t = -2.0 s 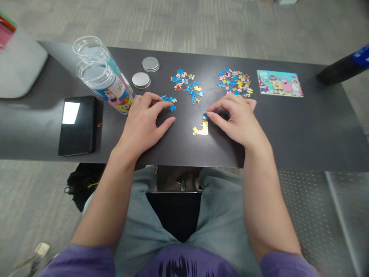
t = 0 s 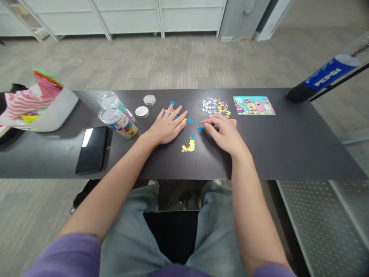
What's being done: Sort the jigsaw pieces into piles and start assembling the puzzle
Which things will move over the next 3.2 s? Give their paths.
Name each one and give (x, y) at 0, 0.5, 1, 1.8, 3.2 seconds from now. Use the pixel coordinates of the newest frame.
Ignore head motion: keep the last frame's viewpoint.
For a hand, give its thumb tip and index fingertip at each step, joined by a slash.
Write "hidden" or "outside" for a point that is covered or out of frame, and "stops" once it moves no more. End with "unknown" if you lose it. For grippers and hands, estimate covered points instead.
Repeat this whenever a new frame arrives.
pile of mostly blue jigsaw pieces: (178, 116) (167, 126) stops
left hand: (183, 123)/(186, 113) (174, 141)/(169, 119) (178, 147)/(178, 130) (175, 150)/(163, 129) (175, 144)/(161, 125)
right hand: (204, 123)/(195, 128) (200, 128)/(195, 133) (203, 127)/(199, 131) (203, 130)/(199, 128) (200, 131)/(196, 132)

